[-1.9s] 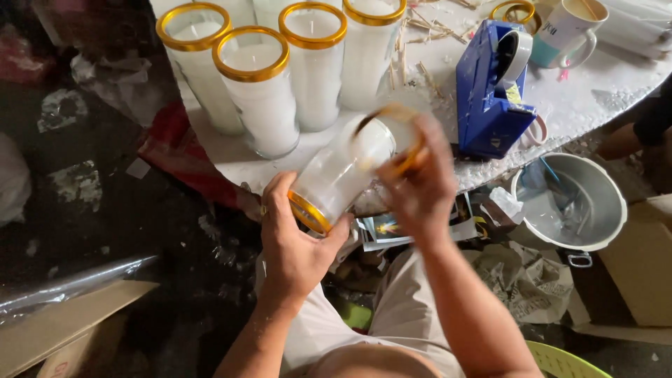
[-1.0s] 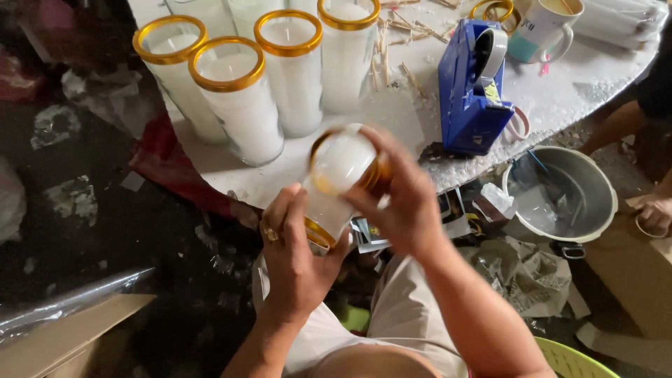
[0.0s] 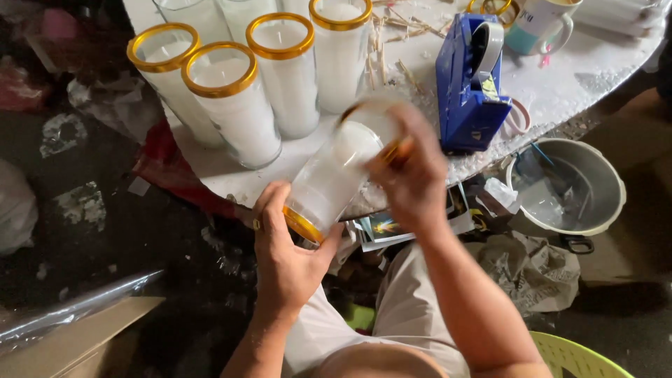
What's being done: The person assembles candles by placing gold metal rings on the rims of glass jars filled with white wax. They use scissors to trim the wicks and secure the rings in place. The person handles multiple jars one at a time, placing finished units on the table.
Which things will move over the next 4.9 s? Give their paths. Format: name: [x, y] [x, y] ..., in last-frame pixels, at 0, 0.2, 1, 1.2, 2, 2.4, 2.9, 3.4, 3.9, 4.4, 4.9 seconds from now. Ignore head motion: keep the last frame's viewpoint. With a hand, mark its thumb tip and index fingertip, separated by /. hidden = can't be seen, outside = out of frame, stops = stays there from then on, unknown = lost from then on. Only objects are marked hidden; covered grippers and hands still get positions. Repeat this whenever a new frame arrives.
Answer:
glass candle jar with gold rim: [331, 184] [329, 188] [355, 184] [347, 172] [383, 107] [382, 103] [382, 101] [376, 102] [380, 99] [375, 88] [374, 83]
glass candle jar with gold rim: [176, 86] [176, 86] [176, 86] [176, 86] [176, 86] [176, 86] [176, 86] [176, 86] [176, 86] [181, 75] [251, 54]
glass candle jar with gold rim: [235, 105] [235, 105] [235, 105] [235, 105] [235, 105] [235, 105] [235, 105] [235, 105] [235, 105] [235, 105] [297, 97]
glass candle jar with gold rim: [287, 75] [287, 75] [287, 75] [287, 75] [287, 75] [287, 75] [287, 75] [287, 75] [287, 75] [287, 75] [323, 35]
glass candle jar with gold rim: [340, 55] [340, 55] [340, 55] [340, 55] [340, 55] [340, 55] [340, 55] [340, 55] [340, 55] [340, 55] [371, 1]
gold metal ring: [373, 134] [357, 163] [400, 129] [510, 107] [519, 90] stops
left hand: [337, 221]/[288, 186] [335, 219]/[286, 185] [356, 224]/[318, 200] [361, 200]/[304, 150] [402, 131]/[356, 58] [394, 142]/[357, 75] [400, 145]/[359, 69] [378, 147]/[344, 88] [336, 144]/[284, 113] [248, 116]/[154, 53] [298, 123]/[229, 56]
right hand: [361, 165]/[396, 114] [351, 194]/[387, 140] [390, 152]/[424, 105] [486, 129]/[564, 98] [536, 66]/[565, 43] [430, 54]/[419, 44] [427, 57]/[418, 52] outside/[420, 11] [370, 134]/[412, 84] [379, 121]/[402, 88] [382, 120]/[401, 91]

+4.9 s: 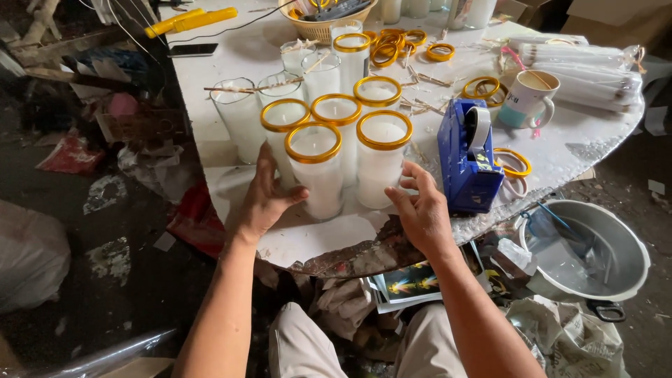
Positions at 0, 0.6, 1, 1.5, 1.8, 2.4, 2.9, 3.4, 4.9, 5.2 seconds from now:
glass candle jar with gold rim: [381, 158] [403, 139] [406, 139] [407, 127] stops
glass candle jar with gold rim: [281, 136] [322, 112] [328, 105] stops
glass candle jar with gold rim: [317, 169] [355, 140] [360, 128] stops
glass candle jar with gold rim: [339, 122] [373, 89] [378, 83] stops
glass candle jar with gold rim: [377, 97] [412, 77] [417, 75] stops
glass jar of white wax: [239, 118] [239, 118] [239, 118] [259, 134] [275, 151] [340, 187] [348, 186] [359, 189] [359, 195] [360, 196]
scissors with pale handles: [512, 182] [512, 182] [512, 182] [512, 182] [512, 182] [512, 182] [512, 182] [531, 168] [443, 192] [429, 199]
wooden wick holder stick: [231, 89] [231, 89] [231, 89] [246, 110] [255, 125] [331, 164] [341, 165] [362, 170] stops
left hand: [317, 190]/[264, 138] [350, 159]/[301, 118] [260, 116]/[250, 127] [276, 137]/[256, 114] [301, 161]/[275, 141] [360, 222]/[325, 181] [359, 224]/[333, 169] [372, 237]/[324, 176] [375, 248]/[333, 183] [374, 245]/[335, 185]
right hand: [388, 187]/[404, 163] [406, 166]/[424, 146] [405, 180]/[432, 153] [408, 172]/[439, 143] [409, 173]/[440, 143] [545, 166]/[545, 153] [521, 160]/[525, 137] [531, 166]/[526, 153] [483, 217]/[453, 191] [466, 231]/[439, 203]

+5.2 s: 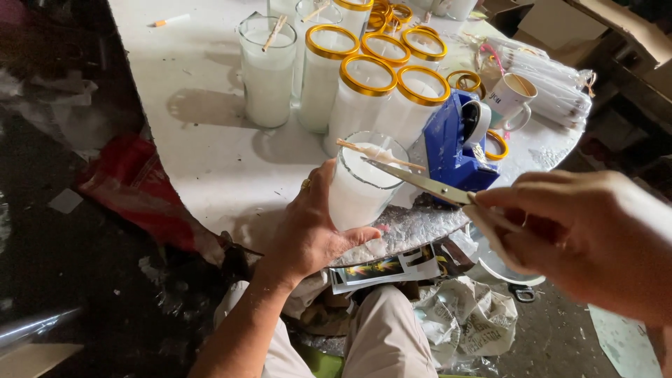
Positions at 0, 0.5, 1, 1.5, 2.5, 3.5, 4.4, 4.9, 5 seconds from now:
glass jar of white wax: [363, 181] [363, 182] [362, 182] [362, 179] [360, 179] [345, 177] [367, 176] [419, 166] [401, 171]
gold metal ring: [495, 145] [495, 145] [495, 145] [495, 145] [495, 145] [495, 145] [521, 138] [568, 133] [557, 136]
scissors with pale handles: [462, 197] [490, 207] [475, 205] [468, 198] [459, 173] [520, 165] [514, 189] stops
wooden wick holder stick: [378, 155] [376, 156] [372, 158] [369, 159] [369, 141] hidden hidden [302, 142] [302, 142]
left hand: [378, 238]/[341, 166] [365, 231]/[337, 159] [379, 238]/[338, 165] [379, 236]/[336, 162] [376, 233]/[334, 164] [359, 227]/[331, 160] [382, 230]/[344, 157] [420, 215]/[400, 143] [406, 215]/[376, 147]
right hand: [502, 238]/[473, 203] [508, 240]/[494, 221] [492, 242]/[483, 229] [484, 238]/[478, 222] [480, 208]/[454, 177] [515, 183]/[518, 178] [523, 153]/[523, 148] [565, 164]/[565, 159] [556, 166]/[557, 158]

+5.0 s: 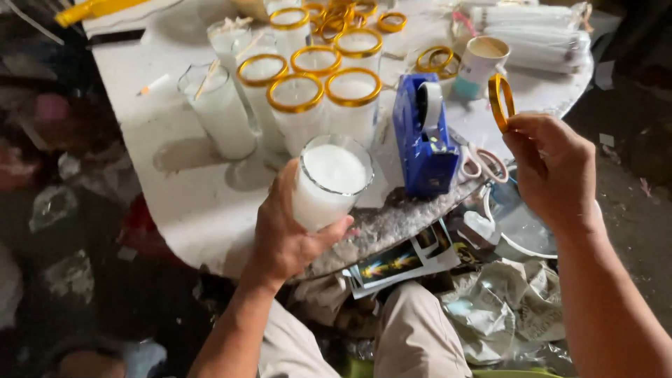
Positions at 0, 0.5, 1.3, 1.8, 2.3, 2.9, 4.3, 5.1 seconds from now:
glass jar of white wax: [330, 181] [314, 192] [302, 195] [300, 196] [303, 198] [308, 197] [309, 194] [308, 190]
gold metal ring: [501, 103] [326, 143] [288, 166] [290, 164] [290, 170] [298, 171] [310, 161] [309, 158]
left hand: [348, 222]/[295, 164] [322, 209]/[270, 148] [311, 205]/[275, 140] [314, 205]/[252, 136] [320, 207]/[271, 147] [325, 204]/[287, 156] [324, 198]/[278, 147] [323, 197]/[279, 141]
right hand: [511, 135]/[507, 127] [350, 168]/[340, 157] [316, 182]/[306, 176] [307, 186]/[311, 186] [297, 192]/[308, 190] [308, 196]/[310, 189] [307, 139]/[300, 129] [304, 135]/[292, 131]

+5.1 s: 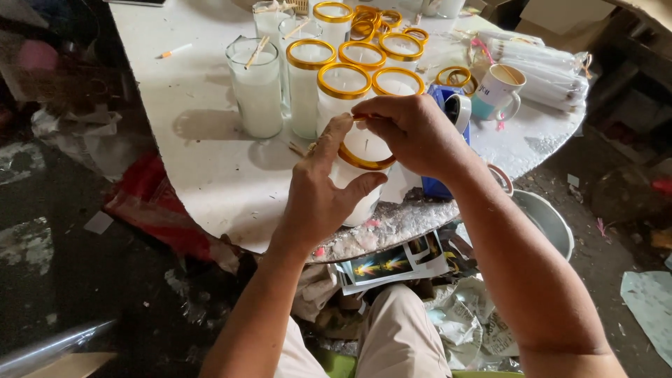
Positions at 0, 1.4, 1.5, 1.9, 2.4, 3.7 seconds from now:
gold metal ring: [368, 141] [370, 145] [369, 144] [371, 143] [368, 141] [354, 145]
scissors with pale handles: [500, 178] [500, 178] [500, 178] [500, 178] [500, 178] [523, 278]
left hand: [383, 177]/[350, 118] [392, 180]/[362, 126] [388, 179]/[358, 124] [387, 177]/[350, 117] [391, 185]/[346, 105] [478, 281]/[483, 269]
right hand: [366, 118]/[353, 113] [382, 124]/[365, 113] [387, 120]/[373, 113] [379, 165]/[389, 116] [520, 195]/[542, 176] [585, 286]/[588, 279]

